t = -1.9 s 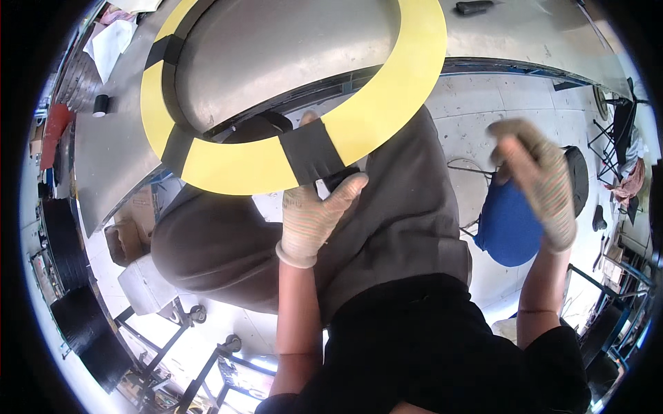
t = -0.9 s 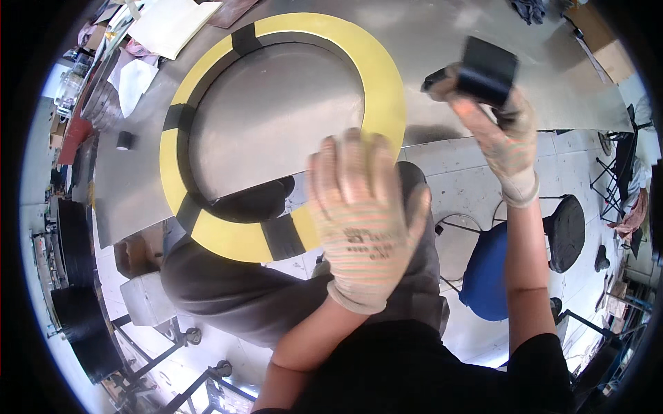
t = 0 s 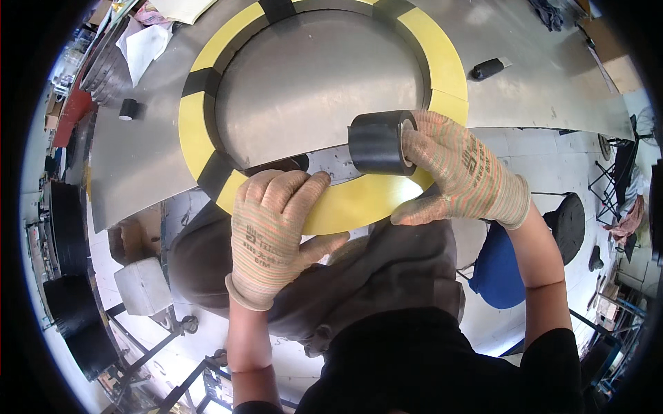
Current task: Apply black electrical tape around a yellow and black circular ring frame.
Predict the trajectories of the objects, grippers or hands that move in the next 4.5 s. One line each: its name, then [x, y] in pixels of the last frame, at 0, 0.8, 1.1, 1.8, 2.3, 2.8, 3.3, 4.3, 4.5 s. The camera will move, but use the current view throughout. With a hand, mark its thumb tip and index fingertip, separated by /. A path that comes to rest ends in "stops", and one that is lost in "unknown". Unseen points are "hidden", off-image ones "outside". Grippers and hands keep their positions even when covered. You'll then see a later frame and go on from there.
yellow and black ring frame: [342, 207] [334, 213] [334, 213] [382, 184] [382, 184] [377, 191] [334, 214] [326, 243] [320, 239]
black electrical tape roll: [383, 143] [409, 270] [408, 253] [386, 256] [377, 243] [374, 244] [380, 249] [354, 185] [349, 191]
left hand: [342, 242]/[323, 179] [376, 287]/[377, 275] [406, 310]/[386, 301] [383, 204]/[364, 203] [393, 187]/[354, 171] [366, 181]/[335, 169] [280, 255]/[313, 199] [335, 257]/[331, 203] [334, 251]/[327, 199]
right hand: [402, 215]/[396, 141] [401, 305]/[413, 272] [408, 297]/[412, 258] [381, 284]/[381, 280] [387, 274]/[370, 262] [378, 274]/[369, 245] [380, 280]/[370, 248] [469, 188]/[406, 181] [369, 174]/[329, 211]

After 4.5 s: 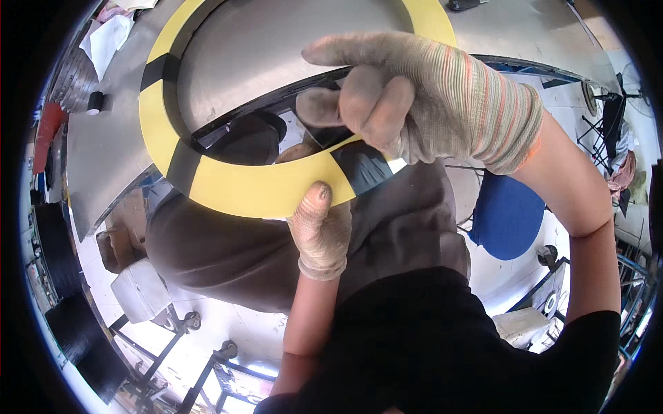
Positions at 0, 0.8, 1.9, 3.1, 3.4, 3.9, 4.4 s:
yellow and black ring frame: [300, 184] [303, 185] [293, 153] stops
black electrical tape roll: [326, 119] [330, 116] [343, 183] [325, 183] [326, 172] stops
black-handled knife: [466, 3] [466, 3] [466, 3] [461, 12] [467, 3] [365, 212] [347, 202]
left hand: [317, 191]/[305, 141] [304, 195]/[302, 147] [296, 235]/[273, 191] [345, 183]/[306, 149] [348, 168]/[313, 141] [354, 173]/[320, 141] [353, 172]/[324, 146]
right hand: [347, 89]/[306, 145] [472, 179]/[413, 153] [424, 178]/[412, 114] outside [455, 5]/outside [397, 227]/[371, 241] [375, 203]/[375, 224]

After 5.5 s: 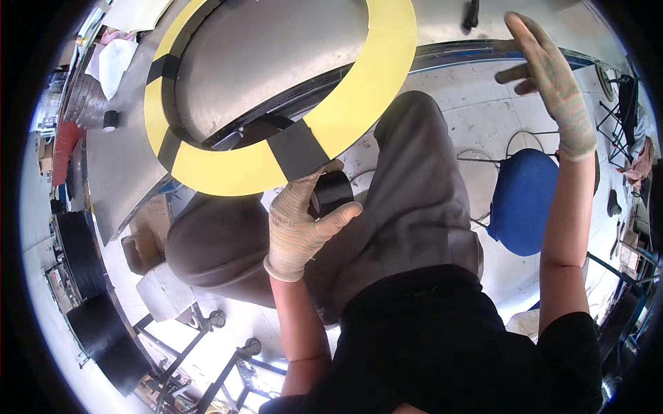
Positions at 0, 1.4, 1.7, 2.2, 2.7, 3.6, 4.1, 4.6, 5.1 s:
yellow and black ring frame: [285, 155] [308, 141] [288, 151] [294, 151] [298, 144] [280, 128] stops
black electrical tape roll: [331, 195] [323, 66] [323, 100] [318, 105] [301, 87] [410, 176] [407, 217] [381, 196] [353, 209]
left hand: [360, 210]/[332, 169] [336, 173]/[290, 118] [312, 175]/[265, 124] [321, 170]/[270, 127] [326, 163]/[276, 119] [391, 253]/[354, 174] [388, 282]/[328, 169] [389, 238]/[354, 231] [339, 158]/[308, 160]
right hand: [518, 35]/[500, 23] [355, 124]/[333, 55] [354, 166]/[330, 91] [354, 159]/[333, 95] [346, 152]/[320, 82] [404, 229]/[405, 184] [411, 243]/[416, 208] [384, 248]/[377, 203] [361, 251]/[367, 220]

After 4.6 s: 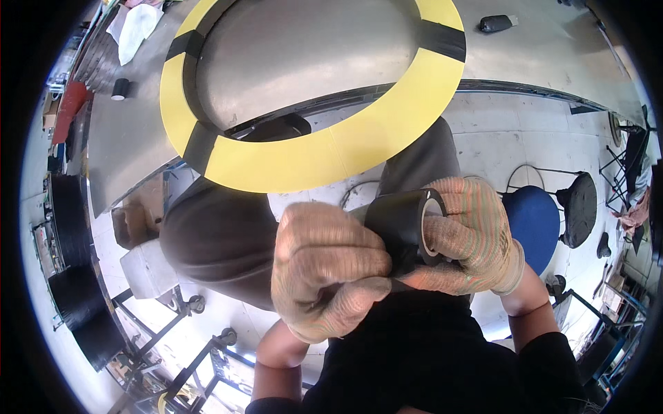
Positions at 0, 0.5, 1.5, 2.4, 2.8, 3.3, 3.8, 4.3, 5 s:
yellow and black ring frame: [316, 158] [316, 158] [316, 158] [313, 159] [310, 210] [297, 208] [303, 207] [298, 209] [303, 205]
black electrical tape roll: [406, 228] [374, 234] [358, 204] [365, 187] [336, 149] [325, 149] [373, 244] [335, 146] [358, 153]
left hand: [417, 276]/[383, 265] [374, 185]/[344, 184] [276, 135]/[279, 154] [267, 151]/[296, 126] [279, 210]/[302, 180] [304, 223]/[314, 167] [309, 214]/[308, 162] [308, 220]/[314, 172] [313, 219]/[303, 157]
right hand: [398, 276]/[402, 235] [373, 275]/[382, 244] [356, 229]/[351, 198] [361, 204]/[356, 191] [371, 184]/[363, 152] [424, 126]/[371, 166] [365, 262]/[368, 258] [490, 195]/[438, 183] [381, 205]/[374, 173]

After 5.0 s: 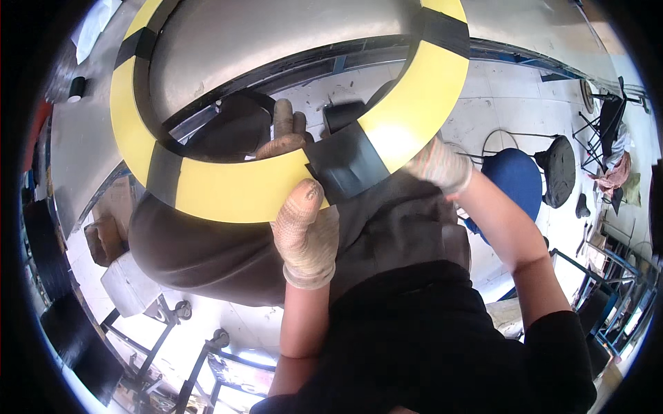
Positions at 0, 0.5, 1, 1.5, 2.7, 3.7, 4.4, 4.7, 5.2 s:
yellow and black ring frame: [292, 178] [295, 179] [273, 168] [278, 180] [258, 183] [245, 183] [231, 201] stops
black electrical tape roll: [345, 116] [338, 94] [325, 95] [311, 96] [267, 104] [275, 95] [293, 122] [280, 107] [308, 194]
left hand: [310, 191]/[285, 123] [312, 193]/[298, 136] [279, 191]/[259, 121] [323, 185]/[310, 117] [243, 207]/[245, 141] [284, 175]/[266, 125] [241, 218]/[227, 149] [248, 215]/[244, 142] [259, 207]/[241, 141]
right hand: [377, 171]/[363, 138] [452, 67]/[392, 115] [362, 179]/[361, 165] [492, 99]/[421, 99] [358, 58]/[313, 114] [444, 106]/[396, 127] [337, 173]/[328, 154] [382, 136]/[349, 123] [348, 191]/[345, 223]

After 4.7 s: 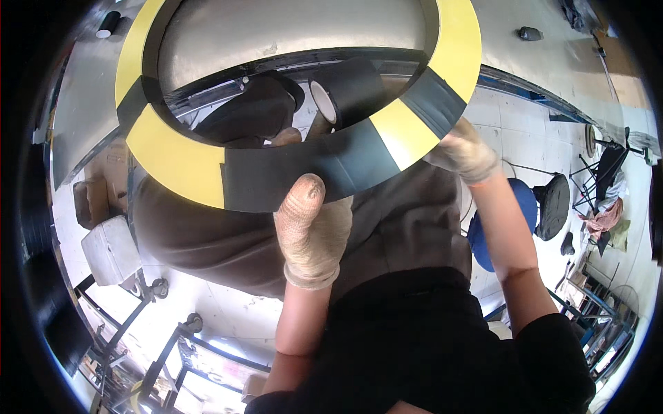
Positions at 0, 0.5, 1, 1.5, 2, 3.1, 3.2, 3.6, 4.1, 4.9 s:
yellow and black ring frame: [298, 166] [300, 164] [303, 170] [334, 195] [317, 145] [343, 139] [369, 142] [363, 151] [344, 151] [343, 161]
black electrical tape roll: [347, 93] [408, 178] [350, 90] [388, 124] [394, 81] [426, 93] [432, 199] [380, 86] [404, 79] [387, 96]
left hand: [315, 190]/[303, 117] [332, 183]/[312, 113] [326, 196]/[300, 130] [328, 212]/[326, 148] [378, 160]/[363, 103] [374, 161]/[359, 102] [369, 166]/[356, 106] [372, 180]/[356, 106] [402, 156]/[379, 101] [363, 187]/[343, 123]
right hand: [429, 144]/[398, 126] [440, 183]/[405, 215] [435, 126]/[393, 90] [464, 132]/[441, 116] [447, 81]/[391, 119] [498, 161]/[459, 100] [450, 223]/[434, 210] [410, 130]/[409, 100] [468, 40]/[403, 72] [523, 152]/[461, 130]

